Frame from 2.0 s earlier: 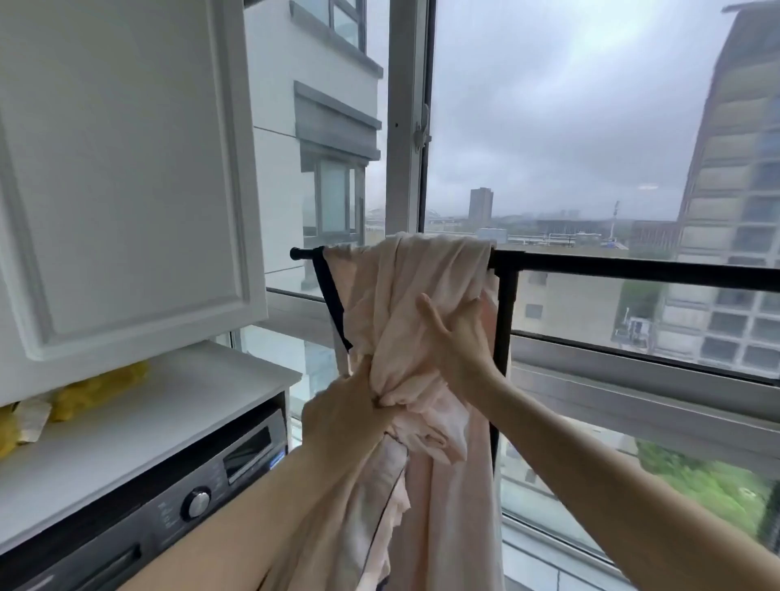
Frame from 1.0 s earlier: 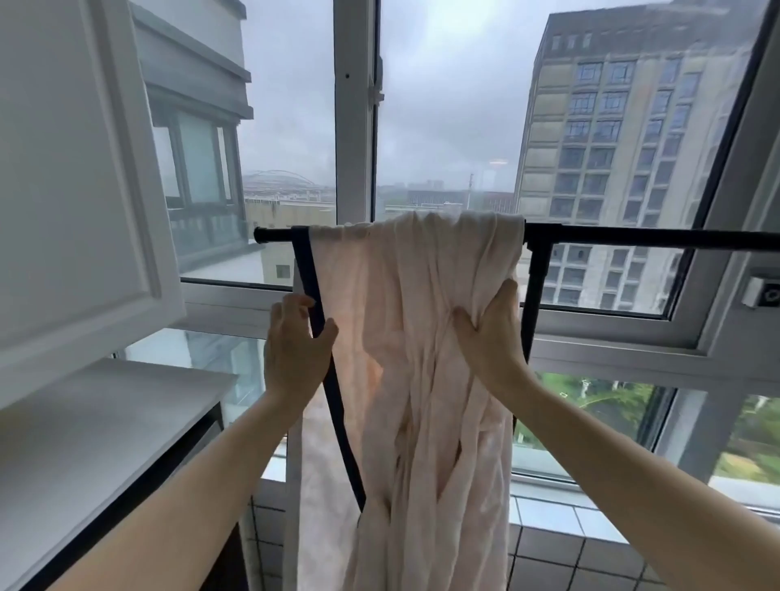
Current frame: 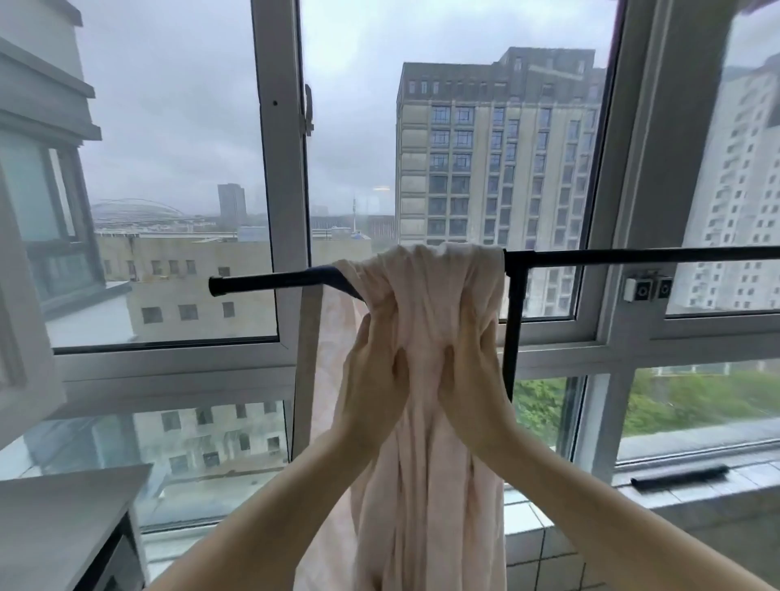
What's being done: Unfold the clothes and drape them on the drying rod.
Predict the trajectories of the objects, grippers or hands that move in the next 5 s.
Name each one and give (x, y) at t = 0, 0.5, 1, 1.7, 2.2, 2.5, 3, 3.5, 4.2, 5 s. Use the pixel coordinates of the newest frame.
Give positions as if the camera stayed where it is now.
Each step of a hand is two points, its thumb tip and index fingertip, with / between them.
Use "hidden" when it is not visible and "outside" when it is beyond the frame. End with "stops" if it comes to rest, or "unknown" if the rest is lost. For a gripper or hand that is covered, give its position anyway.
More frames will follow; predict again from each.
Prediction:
pale pink cloth with navy trim: (417, 408) (425, 353) (421, 380) (363, 409) (392, 398) (410, 391) (408, 405) (397, 404) (401, 400) (365, 438)
left hand: (393, 350)/(392, 289) (388, 215)/(399, 193) (366, 239)/(351, 265) (311, 350)/(308, 332) (351, 331)/(355, 335) (388, 324)/(398, 328) (372, 334)/(366, 356) (364, 359)/(370, 370) (354, 388)/(354, 396) (341, 340)/(336, 359)
right hand: (447, 344)/(477, 278) (451, 201)/(458, 209) (447, 245)/(452, 256) (328, 329)/(408, 276) (396, 342)/(451, 291) (411, 337)/(502, 300) (454, 273)/(456, 251) (400, 300)/(457, 263) (458, 250)/(452, 214) (353, 317)/(380, 297)

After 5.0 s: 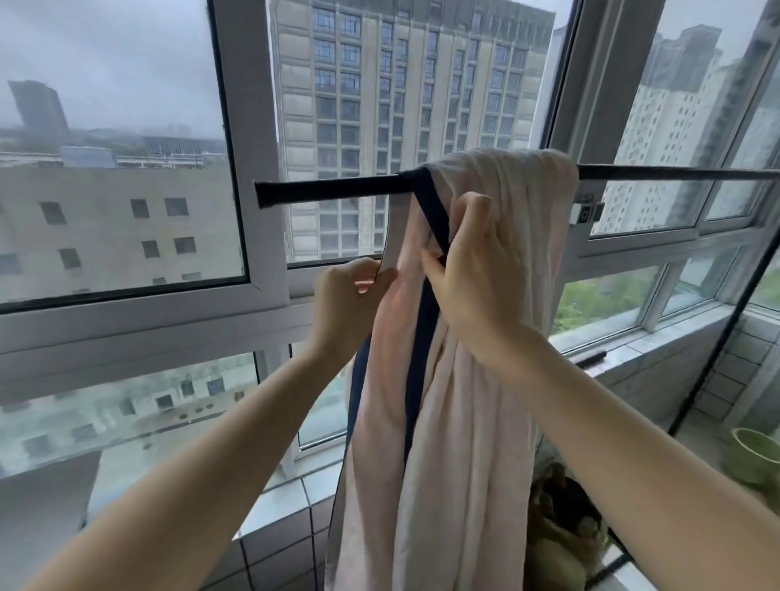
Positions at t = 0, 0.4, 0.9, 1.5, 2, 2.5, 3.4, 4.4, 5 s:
pale pink cloth with navy trim: (448, 372) (435, 362) (404, 353) (406, 362) (436, 354) (428, 352) (426, 355) (465, 313) (503, 301)
left hand: (392, 270)/(386, 293) (362, 242)/(369, 254) (294, 255)/(304, 260) (250, 205)/(259, 213) (310, 280)/(305, 285) (328, 302)/(324, 310) (325, 312)/(329, 315) (351, 191)/(339, 234) (404, 203)/(395, 230)
right hand: (422, 241)/(457, 214) (439, 203)/(437, 200) (359, 150)/(338, 159) (306, 202)/(312, 190) (329, 307)/(336, 297) (340, 266)/(343, 272) (314, 364)/(313, 363) (515, 160)/(489, 148) (535, 157)/(512, 144)

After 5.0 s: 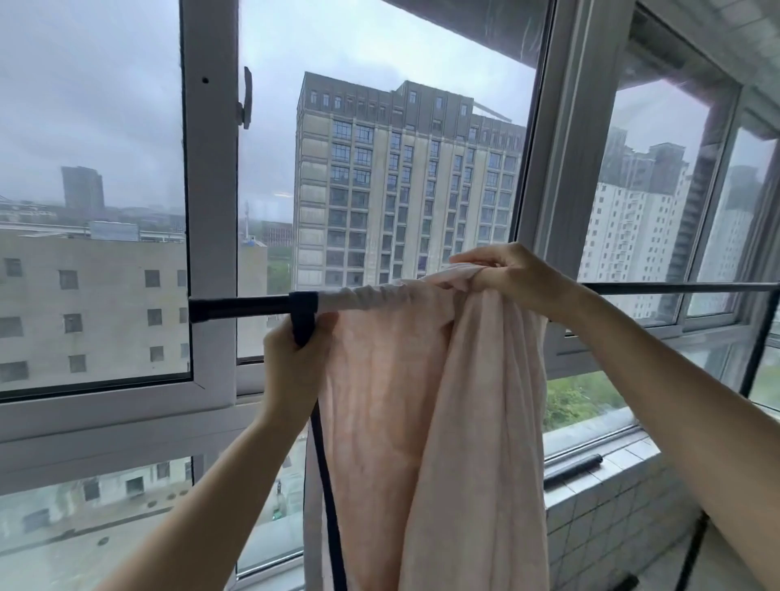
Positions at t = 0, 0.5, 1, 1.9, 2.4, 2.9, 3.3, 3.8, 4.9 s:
pale pink cloth with navy trim: (433, 426) (454, 413) (444, 433) (430, 466) (439, 481) (435, 484) (434, 485) (431, 490) (429, 444)
left hand: (331, 317)/(322, 345) (339, 306)/(329, 343) (322, 326)/(297, 358) (289, 442)/(274, 476) (301, 459)/(321, 479) (283, 486)/(288, 480) (293, 486)/(292, 486) (289, 477)/(287, 479) (345, 285)/(343, 289)
right hand: (462, 278)/(444, 264) (520, 242)/(501, 243) (488, 301)/(475, 278) (452, 590)/(453, 581) (294, 516)/(331, 492) (301, 522)/(304, 547) (301, 561)/(305, 590) (294, 564)/outside (427, 296)/(414, 279)

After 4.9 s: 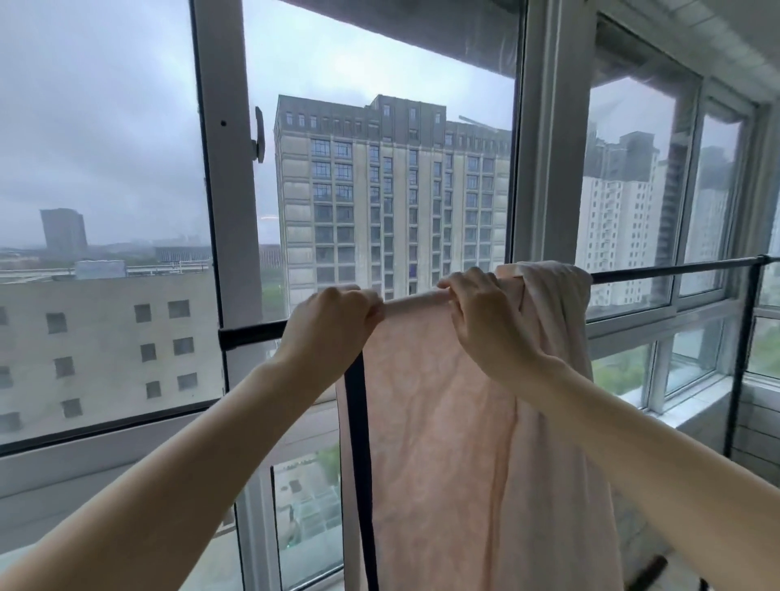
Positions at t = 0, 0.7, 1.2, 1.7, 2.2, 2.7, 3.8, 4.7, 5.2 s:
pale pink cloth with navy trim: (475, 433) (449, 431) (420, 440) (442, 425) (466, 407) (478, 397) (476, 388) (484, 379) (509, 378)
left hand: (384, 297)/(380, 301) (318, 301)/(320, 313) (277, 309)/(286, 313) (394, 291)/(388, 302) (477, 287)/(471, 277) (458, 284)/(464, 286) (503, 279)/(498, 279) (493, 262)/(493, 267) (560, 278)/(545, 273)
right hand: (454, 300)/(440, 286) (411, 287)/(406, 288) (378, 288)/(376, 295) (401, 298)/(398, 297) (505, 287)/(515, 273) (519, 268)/(508, 272) (538, 271)/(528, 268) (569, 259)/(566, 265) (574, 276)/(579, 266)

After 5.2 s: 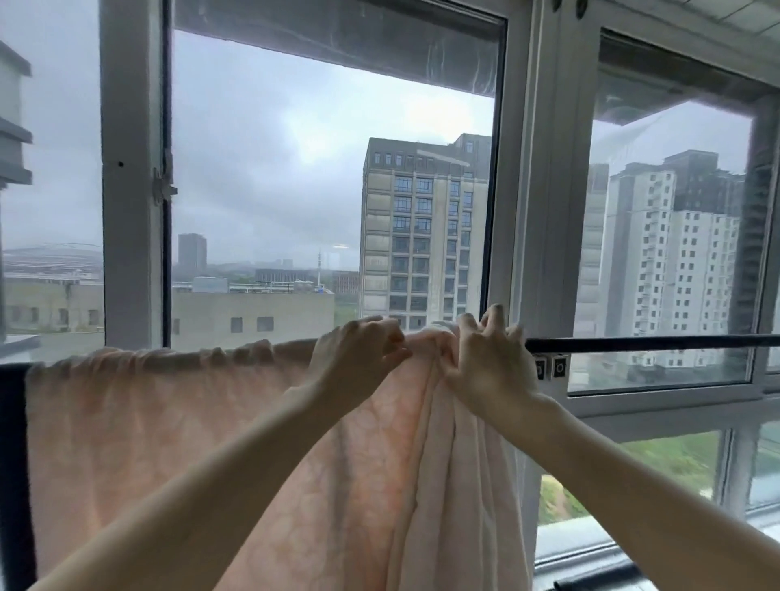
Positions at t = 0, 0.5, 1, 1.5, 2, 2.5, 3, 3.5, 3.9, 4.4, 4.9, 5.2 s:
pale pink cloth with navy trim: (311, 469) (346, 469) (386, 455) (398, 448) (403, 434) (447, 440) (503, 451) (538, 445) (561, 446) (557, 442) (580, 447) (570, 443)
left hand: (414, 344)/(403, 336) (388, 335)/(379, 344) (425, 325)/(427, 323) (455, 332)/(454, 337) (426, 329)/(430, 333) (555, 343)/(536, 336) (523, 335)/(524, 341) (554, 333)/(553, 336) (614, 341)/(609, 340) (686, 342)/(654, 334) (604, 301)/(611, 306) (652, 338)/(597, 324)
right hand: (442, 343)/(464, 329) (496, 303)/(490, 310) (527, 326)/(535, 321) (534, 306)/(536, 310) (565, 312)/(568, 323) (569, 313)/(575, 332) (620, 288)/(617, 300) (639, 313)/(643, 327) (673, 313)/(655, 310) (677, 351)/(675, 343) (673, 315)/(661, 318) (626, 309)/(615, 316)

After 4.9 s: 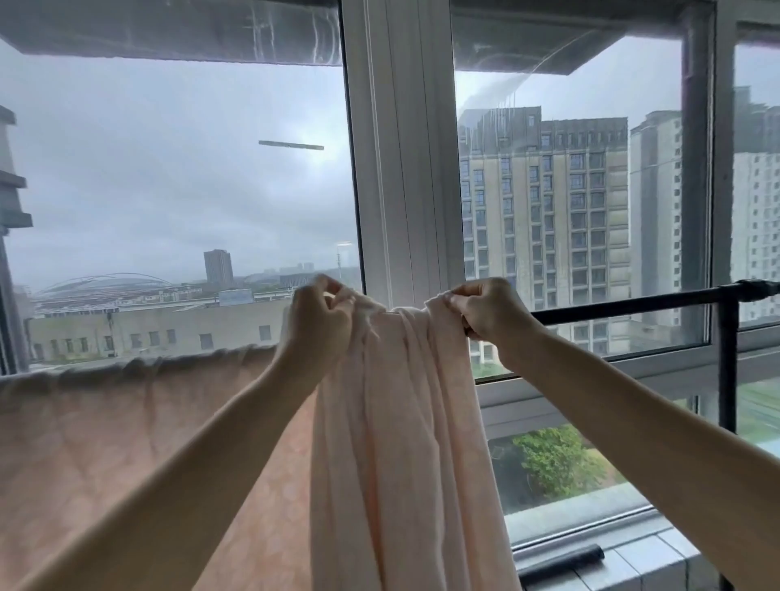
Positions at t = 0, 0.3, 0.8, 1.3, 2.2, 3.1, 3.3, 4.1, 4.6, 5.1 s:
pale pink cloth with navy trim: (292, 469) (248, 470) (243, 474) (252, 478) (239, 465) (288, 451) (309, 439) (329, 442) (341, 435) (347, 436)
left hand: (347, 290)/(354, 295) (389, 329)/(340, 318) (362, 331)/(337, 323) (306, 312)/(313, 320) (317, 285)/(329, 293) (395, 329)/(384, 326) (402, 328)/(386, 329) (386, 312)/(385, 312) (416, 302)/(416, 299) (415, 314)/(427, 312)
right hand: (448, 295)/(437, 300) (368, 298)/(360, 307) (374, 283)/(395, 323) (439, 310)/(448, 319) (368, 308)/(362, 328) (450, 281)/(440, 276) (491, 282)/(481, 274) (453, 305)/(461, 311) (490, 288)/(490, 297) (492, 319)/(497, 327)

